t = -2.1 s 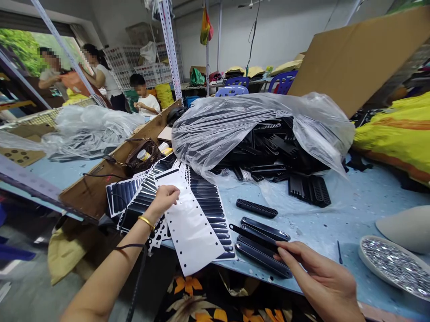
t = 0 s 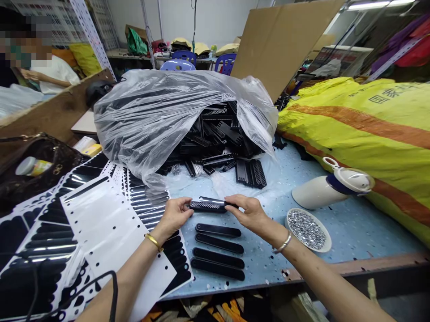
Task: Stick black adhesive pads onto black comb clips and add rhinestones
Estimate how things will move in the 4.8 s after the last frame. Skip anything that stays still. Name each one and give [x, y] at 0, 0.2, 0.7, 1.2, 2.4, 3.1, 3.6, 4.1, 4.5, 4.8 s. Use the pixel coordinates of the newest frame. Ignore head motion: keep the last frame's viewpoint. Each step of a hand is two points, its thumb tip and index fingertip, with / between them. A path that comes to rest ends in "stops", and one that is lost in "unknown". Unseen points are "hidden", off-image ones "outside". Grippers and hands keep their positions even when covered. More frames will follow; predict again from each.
black adhesive pad strip: [211, 201] [210, 207] [210, 211] stops
left hand: [193, 210]/[194, 200] [196, 213]/[197, 207] [196, 215]/[198, 208] stops
right hand: [227, 204]/[222, 202] [224, 210]/[219, 208] [224, 213]/[219, 213] [222, 214]/[219, 216] [221, 215]/[221, 219] [221, 215]/[221, 220] [221, 215]/[222, 220] [222, 216]/[221, 220] [221, 216]/[221, 220] [221, 214]/[219, 217]

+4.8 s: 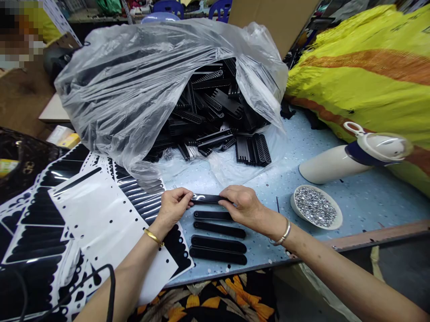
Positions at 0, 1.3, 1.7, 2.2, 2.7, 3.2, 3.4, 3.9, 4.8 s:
black adhesive pad strip: [210, 198] [210, 199] [212, 199] [212, 199] [212, 199] [210, 199] [207, 200] [200, 198] [201, 197]
black comb clip: [210, 200] [210, 202] [212, 202] [212, 202] [212, 202] [210, 201] [207, 202] [200, 200] [201, 199]
left hand: [195, 193]/[194, 197] [194, 193]/[195, 198] [194, 193]/[194, 199] [193, 194]/[193, 198] [193, 195]/[194, 199] [193, 194]/[193, 198] [192, 193]/[193, 197] [191, 193]/[192, 196] [186, 196]/[192, 190]
right hand: [220, 200]/[218, 202] [221, 201]/[217, 198] [240, 189]/[234, 186] [222, 199]/[228, 201] [219, 192]/[227, 200] [210, 190]/[219, 201] [202, 196]/[210, 202] [193, 194]/[206, 202] [195, 185]/[203, 196]

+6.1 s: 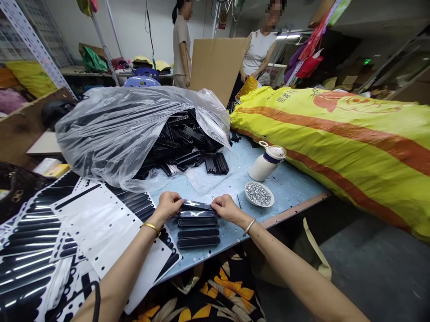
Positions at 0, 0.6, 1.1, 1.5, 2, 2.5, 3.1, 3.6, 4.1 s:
black adhesive pad strip: [198, 206] [196, 213] [199, 209] [196, 209] [192, 205] [190, 209] [188, 213] [183, 210] [212, 227]
black comb clip: [198, 207] [196, 214] [199, 210] [196, 210] [192, 206] [191, 209] [188, 214] [183, 211] [213, 229]
padded black comb clip: [198, 215] [195, 220] [199, 217] [195, 216] [192, 215] [192, 219] [189, 222] [181, 219] [208, 236]
padded black comb clip: [198, 223] [195, 227] [199, 226] [197, 225] [190, 222] [190, 226] [185, 230] [176, 228] [201, 246]
padded black comb clip: [198, 233] [195, 234] [199, 234] [196, 233] [189, 229] [188, 233] [178, 241] [175, 245] [185, 279]
padded black comb clip: [198, 242] [197, 241] [198, 242] [196, 239] [186, 236] [184, 241] [174, 249] [169, 255] [175, 280]
left hand: [183, 200]/[184, 203] [188, 248]/[190, 212] [195, 266]/[192, 254] [192, 244]/[195, 245] [182, 235]/[178, 234] [178, 240]/[179, 231] [171, 248]/[175, 239] [170, 241]/[179, 233] [184, 297]/[187, 268]
right hand: [210, 206]/[211, 213] [196, 219]/[198, 210] [205, 199]/[211, 210] [192, 218]/[204, 218] [189, 211]/[199, 213] [190, 218]/[199, 218] [185, 232]/[185, 216] [177, 236]/[179, 223] [211, 260]/[206, 241]

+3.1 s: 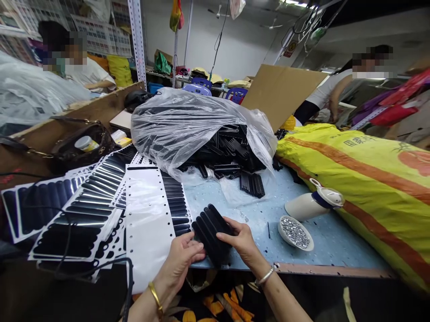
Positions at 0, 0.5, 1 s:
black adhesive pad strip: [219, 218] [221, 213] [252, 241]
black comb clip: [219, 219] [221, 214] [252, 243]
padded black comb clip: [217, 227] [217, 221] [244, 247]
padded black comb clip: [213, 233] [212, 226] [237, 252]
padded black comb clip: [209, 239] [211, 240] [212, 275]
padded black comb clip: [205, 244] [205, 246] [204, 271]
left hand: [207, 242]/[205, 236] [209, 235]/[212, 233] [211, 291]/[214, 268]
right hand: [215, 234]/[215, 220] [213, 233]/[214, 223] [248, 270]/[242, 251]

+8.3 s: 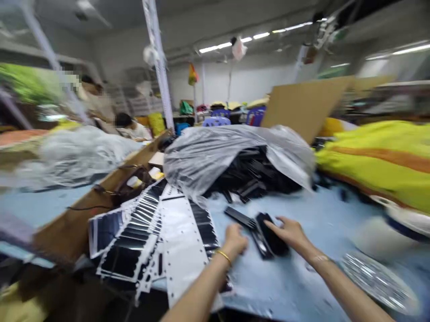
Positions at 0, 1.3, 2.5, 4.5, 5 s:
black lattice comb clip: hidden [257, 249] [255, 266] hidden hidden
left hand: [251, 235]/[247, 234] [257, 250]/[256, 255] [238, 262]/[243, 251] unknown
right hand: [269, 225]/[272, 226] [285, 256]/[280, 260] [284, 257]/[283, 264] unknown

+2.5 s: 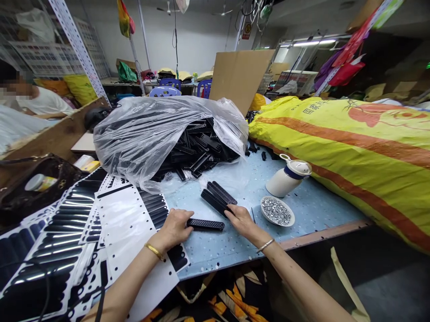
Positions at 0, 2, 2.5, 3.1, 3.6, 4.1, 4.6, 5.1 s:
black lattice comb clip: [205, 225] hidden hidden [206, 233] [206, 233] [206, 238] [207, 237] [203, 236]
black lattice comb clip: [215, 203] hidden hidden [206, 224] [206, 224] [206, 230] [207, 229] [204, 229]
black lattice comb clip: [219, 196] [219, 196] [219, 196] [219, 196] [200, 212] [206, 223] [208, 223] [204, 222]
black lattice comb clip: [224, 192] hidden hidden [216, 190] [223, 193] [223, 193] [225, 192] [210, 195]

